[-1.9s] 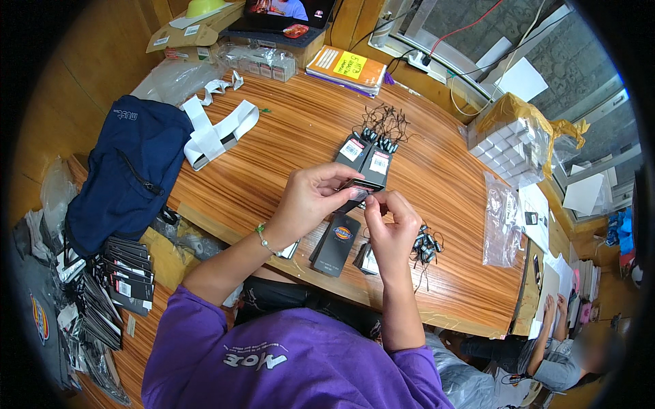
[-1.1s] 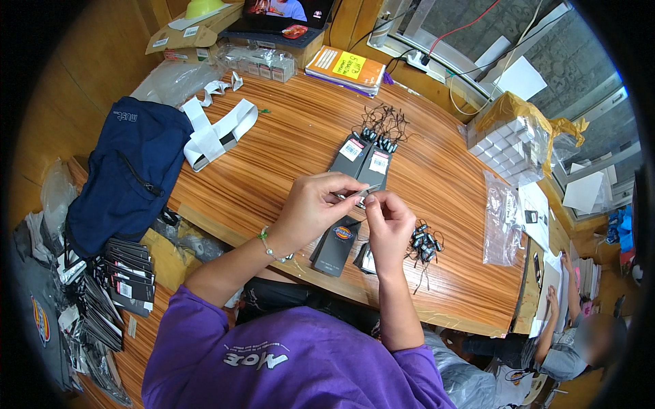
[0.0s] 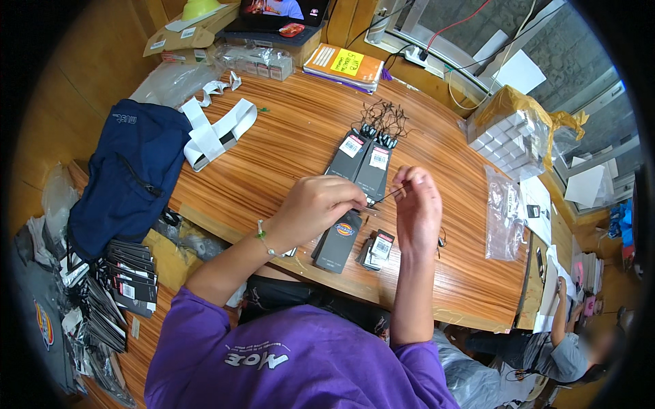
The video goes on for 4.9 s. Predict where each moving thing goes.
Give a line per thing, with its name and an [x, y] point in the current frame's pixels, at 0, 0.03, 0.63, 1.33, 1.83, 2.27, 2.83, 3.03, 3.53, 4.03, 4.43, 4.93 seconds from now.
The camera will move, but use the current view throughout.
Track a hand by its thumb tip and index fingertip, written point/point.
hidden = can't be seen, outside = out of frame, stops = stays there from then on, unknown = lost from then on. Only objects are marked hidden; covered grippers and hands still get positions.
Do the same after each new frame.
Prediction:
black hang tag with barcode label: [362, 209] [360, 211] [375, 223] [346, 224] [348, 222] [357, 220] [332, 209] [328, 213] [355, 214] [345, 196] [342, 204] [326, 217]
narrow white-panel tag: hidden hidden [295, 222] [335, 204] [352, 194] [309, 157] [331, 216] [338, 235] hidden hidden hidden hidden
black string with plastic seal: [387, 195] [388, 196] [406, 197] hidden hidden hidden [384, 187] [389, 186] [395, 182] [367, 194] [356, 198] [342, 200]
left hand: [352, 205]/[360, 199] [353, 205]/[362, 196] [300, 206]/[308, 185] [345, 195]/[342, 179] [356, 206]/[352, 193] [352, 204]/[355, 195] [351, 194]/[358, 186] [349, 188]/[354, 189] [356, 205]/[353, 199] [351, 185]/[350, 178] [353, 186]/[353, 185] [350, 188]/[338, 187]
right hand: [413, 177]/[409, 179] [424, 177]/[418, 178] [427, 184]/[434, 169] [360, 192]/[367, 183] [368, 194]/[375, 185] [372, 192]/[369, 179] [442, 177]/[438, 175] [441, 181]/[438, 177] [441, 181]/[438, 176] [372, 199]/[386, 180] [362, 207]/[374, 186] [351, 208]/[363, 193]

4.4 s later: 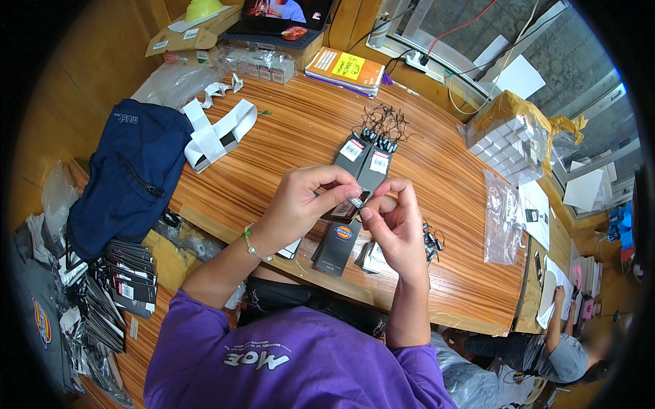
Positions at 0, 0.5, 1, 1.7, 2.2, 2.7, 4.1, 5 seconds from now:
black hang tag with barcode label: [344, 210] [327, 222] [326, 222] [329, 233] [328, 222] [355, 232] [364, 176] [372, 172]
black hang tag with barcode label: [337, 246] [337, 246] [337, 246] [337, 246] [337, 246] [337, 246] [337, 246] [376, 234]
black string with plastic seal: [357, 203] [343, 206] [343, 207] [343, 219] [372, 183] [405, 193] [383, 144] [393, 144]
left hand: [354, 192]/[354, 191] [352, 194]/[340, 192] [352, 190]/[329, 196] [360, 197]/[342, 215] [355, 194]/[355, 170] [361, 222]/[373, 199] [365, 162]/[367, 136] [344, 246]/[350, 215]
right hand: [363, 212]/[375, 192] [353, 214]/[365, 199] [347, 212]/[363, 201] [347, 219]/[362, 208] [369, 194]/[363, 198] [425, 187]/[417, 187] [415, 104]/[414, 105] [382, 252]/[388, 235]

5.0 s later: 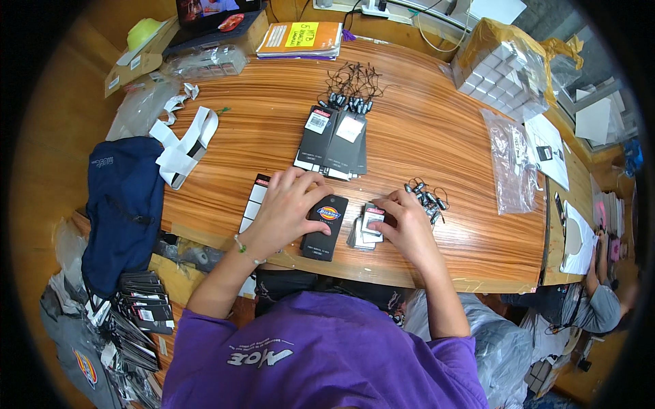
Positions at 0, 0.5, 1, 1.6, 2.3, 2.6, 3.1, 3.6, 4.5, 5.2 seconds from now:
black hang tag with barcode label: [323, 227] [339, 230] [355, 200] [361, 234] [359, 234] [352, 235] [327, 172] [325, 180] [329, 173] [323, 186]
small barcode tag: [374, 220] [338, 228] [355, 190] [374, 230] [374, 229] [368, 229] [342, 169] hidden hidden hidden
black string with plastic seal: hidden hidden [434, 211] [432, 190] [386, 193] [422, 175] [351, 199] [349, 200] [345, 201] [348, 174]
left hand: [329, 229]/[328, 193] [331, 228]/[332, 207] [339, 187]/[343, 168] [370, 223]/[379, 211] [369, 228]/[376, 215] [365, 221]/[371, 210] [331, 169]/[332, 155] [334, 173]/[332, 165] [337, 179]/[335, 173] [333, 188]/[332, 179]
right hand: [375, 225]/[379, 205] [347, 232]/[358, 207] [437, 208]/[441, 205] [443, 192]/[439, 173] [405, 188]/[410, 176] [475, 156]/[476, 145] [353, 176]/[357, 178] [348, 172]/[354, 176] [350, 171]/[352, 178] [355, 172]/[352, 175]

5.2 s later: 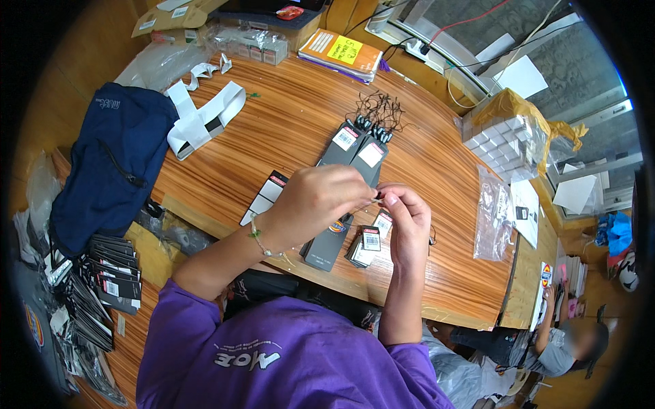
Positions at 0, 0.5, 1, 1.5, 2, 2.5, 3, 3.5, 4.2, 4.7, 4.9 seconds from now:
black hang tag with barcode label: [366, 201] [384, 239] [386, 244] [377, 239] [381, 236] [364, 237] [366, 227] [362, 227] [372, 204] [368, 222] [349, 219]
narrow white-panel tag: [264, 197] [264, 197] [264, 197] [269, 192] [271, 186] [364, 214] [381, 227] [391, 210] [371, 210] [356, 205] hidden
small barcode tag: hidden hidden hidden hidden hidden hidden hidden hidden hidden [378, 214] [356, 216]
black string with plastic seal: [378, 196] [411, 226] [412, 234] [407, 229] [410, 234] hidden hidden hidden [407, 196] [401, 196] [393, 205]
left hand: [365, 205]/[367, 197] [311, 210]/[335, 170] [262, 198]/[278, 168] [266, 185]/[265, 163] [270, 167]/[271, 156] [348, 185]/[345, 172] [374, 210]/[371, 196] [373, 215]/[374, 203] [362, 202]/[361, 199] [369, 213]/[371, 197] [372, 198]/[366, 189]
right hand: [384, 196]/[380, 197] [470, 214]/[462, 207] [471, 220]/[461, 216] [450, 212]/[442, 209] [431, 213]/[434, 202] [376, 205]/[388, 198] [385, 206]/[394, 204] [388, 200]/[399, 192] [466, 190]/[456, 192] [465, 199]/[454, 197] [442, 201]/[436, 192]

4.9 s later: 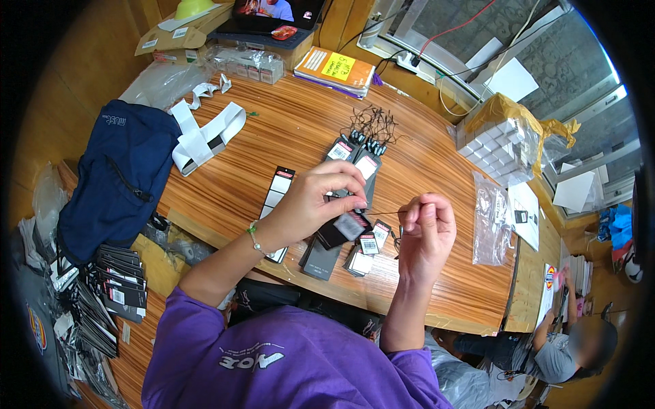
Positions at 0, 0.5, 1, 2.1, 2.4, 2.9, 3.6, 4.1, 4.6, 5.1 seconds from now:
black hang tag with barcode label: [343, 228] [341, 219] [343, 221] [328, 230] [336, 229] [350, 218] [358, 224] [345, 237] [326, 231] [330, 174]
narrow white-panel tag: hidden hidden hidden [306, 249] [310, 248] [315, 246] [323, 244] [313, 250] [293, 240] [305, 189]
small barcode tag: [349, 225] [347, 214] hidden hidden hidden [355, 220] [369, 216] [357, 227] [341, 223] [342, 160]
black string with plastic seal: [383, 213] [360, 205] [358, 213] [357, 218] [359, 219] [378, 214] [402, 197] [395, 196] [382, 202] [378, 143]
left hand: [363, 207]/[358, 199] [355, 191]/[357, 192] [358, 200]/[359, 201] [360, 207]/[357, 209] [362, 209]/[361, 209] [366, 250]/[386, 186] [373, 223]/[385, 199] [357, 232]/[370, 214] [338, 229]/[358, 215] [340, 165]/[351, 147]
right hand: [430, 207]/[424, 199] [368, 216]/[373, 204] [364, 220]/[369, 211] [361, 222]/[370, 213] [362, 220]/[370, 210] [367, 222]/[372, 209] [405, 194]/[400, 191] [406, 190]/[407, 185] [387, 202]/[390, 193] [435, 127]/[433, 117]

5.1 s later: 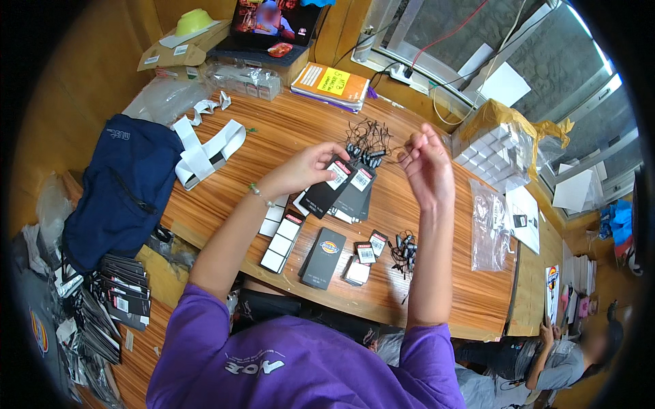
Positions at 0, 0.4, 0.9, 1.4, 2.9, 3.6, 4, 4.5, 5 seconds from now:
black hang tag with barcode label: [326, 187] [338, 174] [330, 170] [333, 177] stops
black hang tag with logo: [322, 258] [322, 258] [322, 258] [322, 258] [322, 258] [326, 255] [345, 256] [354, 247] [363, 255]
narrow white-panel tag: [302, 202] [312, 192] hidden hidden hidden hidden hidden hidden hidden
small barcode tag: [338, 174] [350, 161] [336, 157] [338, 165] stops
small barcode tag: [377, 243] [377, 243] [377, 243] [377, 243] [376, 241] [370, 244] [353, 246] [359, 237] [366, 251]
black string with plastic seal: [368, 156] [368, 154] [356, 151] stops
black string with plastic seal: hidden hidden hidden hidden hidden hidden hidden [425, 244] [437, 234]
left hand: [336, 178]/[346, 161] [348, 166]/[359, 147] [333, 162]/[341, 145] [333, 183]/[326, 151] [314, 213]/[306, 205] [335, 248]/[334, 232] [345, 241]/[351, 230] [353, 233]/[359, 228] [367, 245]/[374, 241]
right hand: [425, 137]/[423, 128] [368, 133]/[363, 118] [401, 119]/[397, 114] [381, 114]/[379, 113] [367, 246]/[378, 242] [370, 240]/[373, 232] [366, 246]/[378, 238] [428, 248]/[433, 247] [434, 237]/[436, 231]

